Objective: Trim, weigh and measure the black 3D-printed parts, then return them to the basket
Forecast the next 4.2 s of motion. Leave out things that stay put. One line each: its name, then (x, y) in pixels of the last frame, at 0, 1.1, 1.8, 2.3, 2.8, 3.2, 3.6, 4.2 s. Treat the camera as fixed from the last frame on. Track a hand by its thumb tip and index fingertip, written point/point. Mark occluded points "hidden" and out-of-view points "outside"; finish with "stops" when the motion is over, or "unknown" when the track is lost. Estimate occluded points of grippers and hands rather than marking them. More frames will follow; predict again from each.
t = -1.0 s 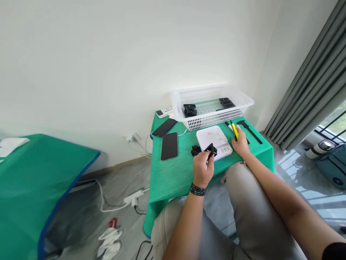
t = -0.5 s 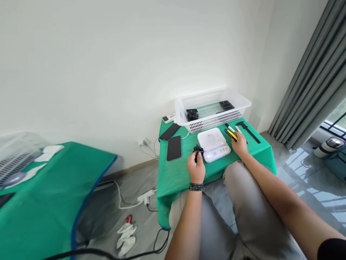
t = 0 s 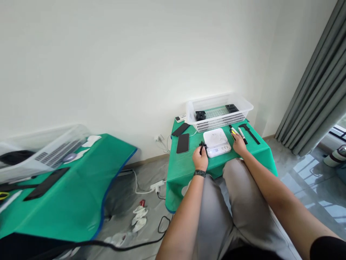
black 3D-printed rectangular housing: hidden hidden hidden (235, 163) (227, 165) (222, 166) (213, 163) (211, 160)
left hand: (203, 146)/(204, 146) (203, 145)/(204, 145) (203, 147)/(204, 147) (207, 153)/(206, 148) (201, 154)/(199, 150) (224, 172)/(223, 169) (209, 168)/(213, 168) (209, 165)/(202, 158)
right hand: (233, 140)/(229, 133) (233, 142)/(226, 139) (232, 141)/(231, 138) (237, 154)/(229, 160) (231, 157)/(223, 162) (230, 162)/(224, 156) (254, 134)/(254, 131) (248, 143)/(247, 136)

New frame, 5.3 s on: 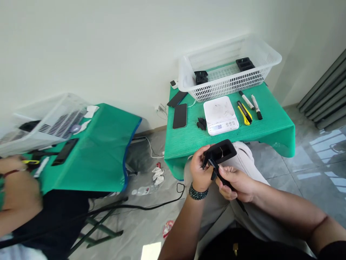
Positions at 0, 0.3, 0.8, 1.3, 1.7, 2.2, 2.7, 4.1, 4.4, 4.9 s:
black 3D-printed rectangular housing: (221, 152) (205, 152) (209, 161) (209, 164) (207, 162) (204, 163) hidden (198, 152) (197, 152) (202, 153)
black caliper: (223, 179) (224, 179) (217, 185) (214, 185) (212, 185) (211, 187) (211, 172) (220, 160) (220, 161) (228, 154)
left hand: (222, 160)/(209, 148) (203, 158)/(201, 143) (202, 152)/(208, 151) (202, 154)/(211, 150) (202, 149)/(210, 149) (196, 152)/(200, 150) unknown
right hand: (219, 166)/(221, 186) (222, 174)/(219, 181) (216, 174)/(221, 200) (214, 181)/(220, 201) (215, 185)/(217, 199) (215, 185)/(217, 203) (216, 181)/(216, 191) (230, 170)/(221, 167) (228, 171)/(218, 163) (233, 163)/(232, 168)

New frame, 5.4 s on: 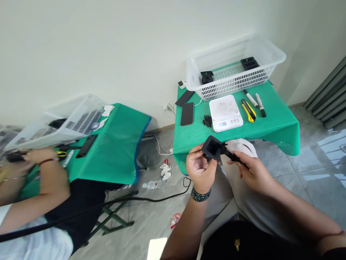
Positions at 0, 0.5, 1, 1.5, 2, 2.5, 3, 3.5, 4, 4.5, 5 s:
black 3D-printed rectangular housing: (212, 148) (196, 147) (203, 152) (232, 150) (231, 146) (234, 150) (230, 170) (273, 233) outside (226, 141) (229, 116)
black wiping cloth: (207, 121) (207, 121) (207, 121) (207, 121) (214, 138) (235, 141) (228, 167) outside outside (217, 157) (209, 138)
black caliper: (229, 154) (264, 123) (266, 93) (272, 100) stops
left hand: (216, 156)/(201, 156) (199, 153)/(186, 151) (203, 156)/(193, 151) (224, 131)/(227, 129) (209, 128)/(211, 127) (240, 138)/(243, 137) (227, 169)/(235, 153) outside/(295, 214) unknown
right hand: (235, 163)/(226, 156) (259, 122)/(258, 117) (263, 92)/(265, 87) (235, 142)/(230, 144) (245, 134)/(234, 138) (235, 147)/(229, 155) (224, 165)/(227, 168) (271, 232)/(255, 221) outside/(277, 252) (227, 123)/(220, 130) (223, 105)/(220, 111)

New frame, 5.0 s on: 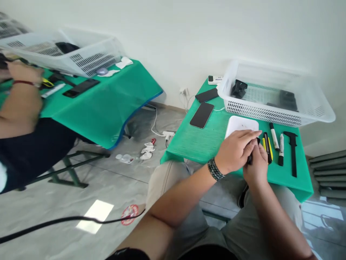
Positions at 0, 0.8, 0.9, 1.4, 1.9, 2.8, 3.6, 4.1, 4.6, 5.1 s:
black 3D-printed rectangular housing: (251, 154) (229, 152) (230, 151) (231, 151) (248, 150) (244, 150) (237, 154) (245, 152) (245, 150) (234, 150)
black wiping cloth: (224, 188) (220, 138) (210, 128) (200, 131) (226, 141) hidden (233, 145) (244, 143) (244, 141) (233, 139)
left hand: (254, 143)/(264, 134) (218, 126)/(226, 134) (202, 117)/(210, 127) (201, 119)/(204, 125) (220, 127)/(221, 140) (244, 162)/(250, 159) (218, 138)/(227, 133) (183, 128)/(191, 127) (198, 121)/(203, 114) (233, 145)/(234, 149)
right hand: (251, 140)/(243, 142) (227, 146)/(230, 158) (226, 145)/(234, 159) (229, 144)/(237, 159) (253, 134)/(241, 143) (253, 136)/(242, 141) (243, 138)/(235, 145) (249, 138)/(244, 148) (250, 136)/(242, 142) (237, 137)/(232, 146)

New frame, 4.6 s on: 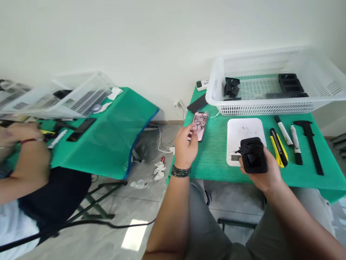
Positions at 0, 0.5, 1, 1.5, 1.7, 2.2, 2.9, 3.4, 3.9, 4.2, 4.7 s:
black 3D-printed rectangular housing: (254, 157) (241, 160) (246, 158) (243, 162) (246, 157) (245, 160) (252, 161) (259, 163) (258, 157) (247, 161) (262, 150)
black wiping cloth: (249, 150) (235, 151) hidden hidden hidden hidden (246, 162) (253, 164) (251, 159) (240, 150) (252, 168)
left hand: (195, 134)/(198, 125) (238, 154)/(240, 159) (247, 165)/(241, 172) (247, 167)/(233, 174) (246, 166)/(243, 165) (248, 169)/(242, 171) (193, 128)/(196, 124) (194, 129)/(197, 122) (223, 144)/(224, 140) (242, 157)/(247, 158) (255, 171)/(253, 167)
right hand: (256, 139)/(248, 148) (240, 145)/(238, 155) (249, 145)/(245, 153) (239, 150)/(238, 154) (243, 147)/(241, 151) (241, 149)/(239, 152) (254, 147)/(245, 153) (263, 148)/(250, 153) (267, 140)/(252, 153) (248, 146)/(241, 155) (268, 135)/(259, 146)

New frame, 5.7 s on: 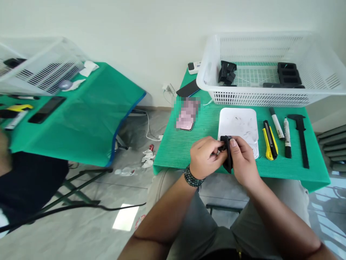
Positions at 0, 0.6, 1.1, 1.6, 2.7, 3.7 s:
black 3D-printed rectangular housing: (227, 153) (245, 147) (238, 152) (244, 150) (226, 153) (250, 142)
black wiping cloth: (222, 147) (233, 153) (229, 148) (235, 151) (229, 159) (206, 127)
left hand: (226, 146)/(226, 150) (240, 154)/(232, 165) (233, 149)/(228, 162) (232, 149)/(226, 163) (236, 168)/(225, 177) (209, 138)/(211, 137)
right hand: (228, 139)/(224, 146) (255, 133)/(243, 138) (245, 137)/(235, 142) (250, 138)/(238, 142) (229, 143)/(227, 156) (263, 129)/(251, 128)

